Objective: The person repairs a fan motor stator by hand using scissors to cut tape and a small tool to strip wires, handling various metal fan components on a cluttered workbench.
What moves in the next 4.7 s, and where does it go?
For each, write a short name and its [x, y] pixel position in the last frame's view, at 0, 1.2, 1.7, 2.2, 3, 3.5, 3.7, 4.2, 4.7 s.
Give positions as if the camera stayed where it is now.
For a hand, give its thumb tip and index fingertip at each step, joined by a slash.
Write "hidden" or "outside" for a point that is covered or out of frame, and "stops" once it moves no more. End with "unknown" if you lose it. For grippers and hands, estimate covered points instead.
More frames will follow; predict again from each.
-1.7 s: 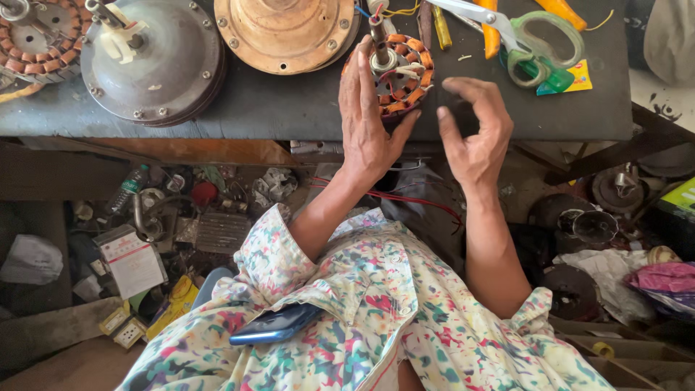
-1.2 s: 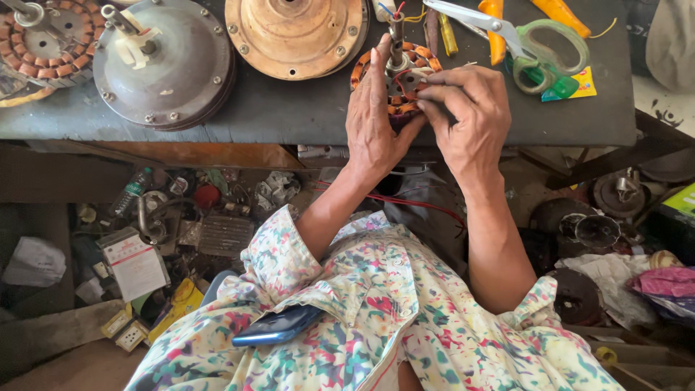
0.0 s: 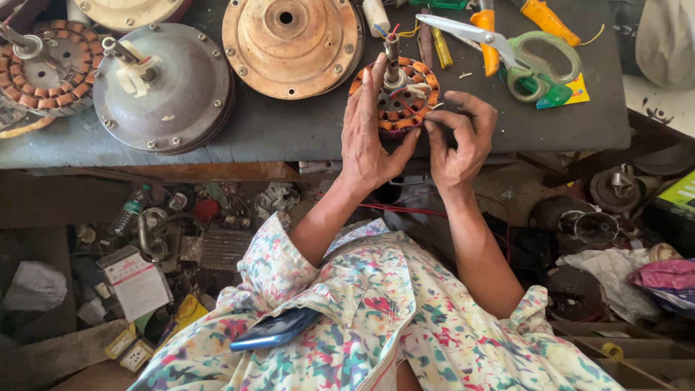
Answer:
small fan stator with copper coils and shaft: [395, 92] [388, 95] [386, 95] [384, 96] [382, 98] [381, 98] [379, 98] [389, 97] [398, 96]
left hand: [416, 127]/[362, 71] [410, 131]/[369, 88] [411, 129]/[382, 91] [407, 134]/[387, 87] [406, 135]/[377, 86] [401, 134]/[362, 82] [391, 134]/[346, 72] [389, 102]/[363, 40] [418, 104]/[425, 27]
right hand: [425, 120]/[432, 115] [403, 108]/[407, 99] [405, 99]/[407, 81] [408, 99]/[407, 89] [415, 79]/[412, 68] [413, 99]/[410, 86] [420, 86]/[421, 76] [414, 98]/[415, 83] [423, 98]/[421, 88]

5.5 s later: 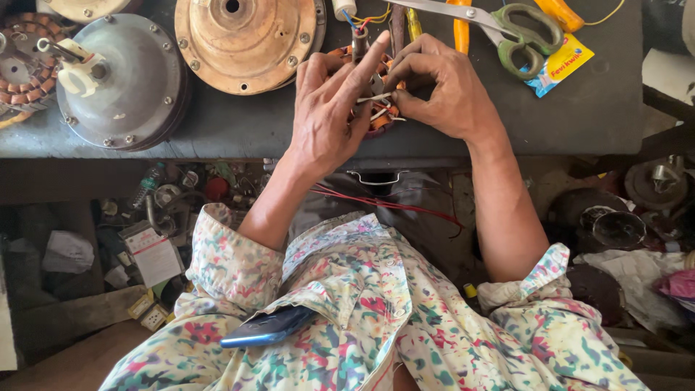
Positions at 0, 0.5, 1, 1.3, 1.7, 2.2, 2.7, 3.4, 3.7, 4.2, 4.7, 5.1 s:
small fan stator with copper coils and shaft: [364, 89] [360, 86] [345, 88] [337, 94] stops
short white insulating sleeve: [376, 98] [365, 94] [355, 92] [357, 90] [351, 87] [349, 87] [347, 87] [347, 86] [345, 87] [342, 93] hidden hidden
left hand: [367, 103]/[375, 41] [356, 99]/[343, 33] [348, 97]/[318, 33] [367, 91]/[334, 26] [362, 86]/[330, 22] [359, 85]/[322, 18] [355, 83]/[314, 14] [356, 83]/[315, 15] [354, 84]/[316, 13] [359, 85]/[324, 13] [361, 84]/[331, 21] [371, 81]/[354, 14]
right hand: [395, 96]/[392, 83] [393, 91]/[389, 77] [374, 89]/[382, 69] [375, 76]/[384, 62] [380, 75]/[390, 69] [382, 78]/[388, 64] [378, 64]/[399, 61] [382, 73]/[384, 50] [375, 78]/[382, 55] [371, 82]/[373, 53] [387, 81]/[378, 70] [387, 76]/[387, 61]

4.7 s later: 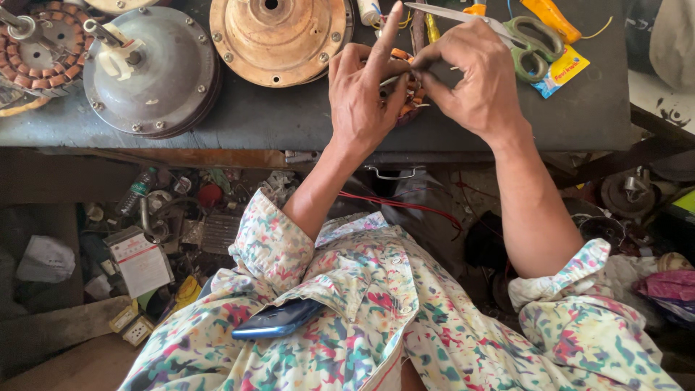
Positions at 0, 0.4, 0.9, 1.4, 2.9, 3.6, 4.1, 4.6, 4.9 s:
left hand: [403, 77]/[391, 12] [413, 75]/[417, 6] [415, 75]/[416, 4] [412, 76]/[419, 7] [399, 83]/[394, 11] [384, 93]/[365, 24] [363, 100]/[341, 32] [378, 75]/[358, 3] [380, 79]/[349, 7]
right hand: [428, 76]/[423, 64] [428, 71]/[429, 57] [426, 72]/[429, 68] [433, 76]/[441, 64] [427, 66]/[437, 46] [435, 68]/[436, 56] [430, 72]/[432, 64] [382, 86]/[379, 45] [386, 74]/[388, 36]

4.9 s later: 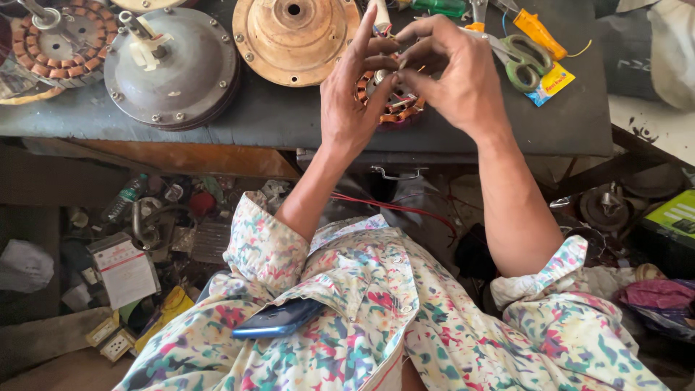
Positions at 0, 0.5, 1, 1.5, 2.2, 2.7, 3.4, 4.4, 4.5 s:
short white insulating sleeve: hidden [435, 86] [440, 72] [446, 57] [437, 61] [441, 68] [435, 77] [463, 73] [460, 75]
left hand: [393, 80]/[370, 10] [398, 107]/[379, 37] [405, 100]/[390, 38] [410, 89]/[389, 31] stops
right hand: [400, 75]/[404, 39] [427, 102]/[431, 76] [414, 83]/[426, 69] [444, 56]/[448, 42] [433, 56]/[438, 41] [436, 66]/[446, 57] [435, 83]/[434, 76] [454, 74]/[471, 45] [453, 74]/[471, 45]

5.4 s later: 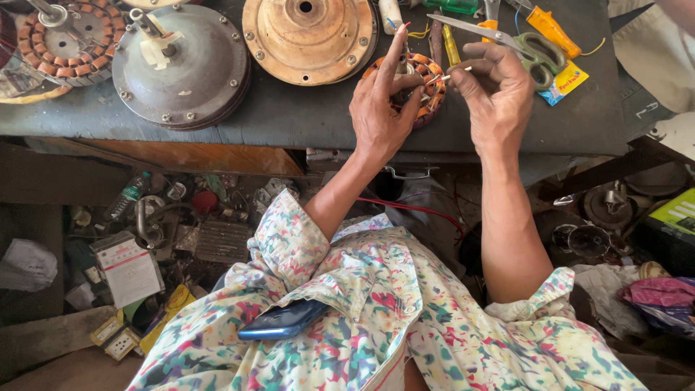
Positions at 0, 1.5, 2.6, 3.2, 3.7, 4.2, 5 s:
short white insulating sleeve: [457, 73] [441, 91] [457, 81] [454, 73] [456, 76] [453, 76] [452, 80]
left hand: [421, 88]/[396, 28] [401, 103]/[369, 38] [413, 91]/[383, 31] [417, 93]/[385, 32] [419, 93]/[386, 31] [419, 93]/[386, 31] [413, 90]/[386, 31]
right hand: [451, 72]/[469, 50] [436, 92]/[446, 66] [454, 79]/[480, 50] [446, 71]/[474, 41] [449, 73]/[478, 45] [446, 74]/[469, 49] [447, 79]/[462, 54]

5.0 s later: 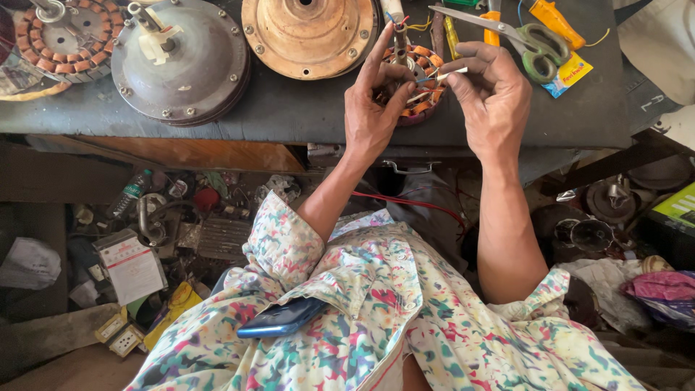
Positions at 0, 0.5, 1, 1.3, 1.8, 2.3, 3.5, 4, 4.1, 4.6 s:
short white insulating sleeve: [452, 74] [450, 77] [437, 85] [435, 86] [433, 71] [426, 78] hidden hidden hidden hidden
left hand: [412, 85]/[384, 25] [408, 95]/[393, 19] [410, 96]/[394, 20] [410, 95]/[393, 18] [401, 90]/[368, 20] [406, 91]/[373, 15] [416, 69]/[355, 7] [421, 66]/[377, 13] [423, 67]/[385, 10] [418, 71]/[391, 4]
right hand: [447, 73]/[462, 47] [446, 75]/[457, 61] [440, 78]/[450, 74] [430, 90]/[437, 73] [430, 74]/[430, 51] [417, 83]/[419, 56] [429, 63]/[433, 45] [426, 62]/[436, 29] [429, 61]/[438, 33] [447, 76]/[452, 66]

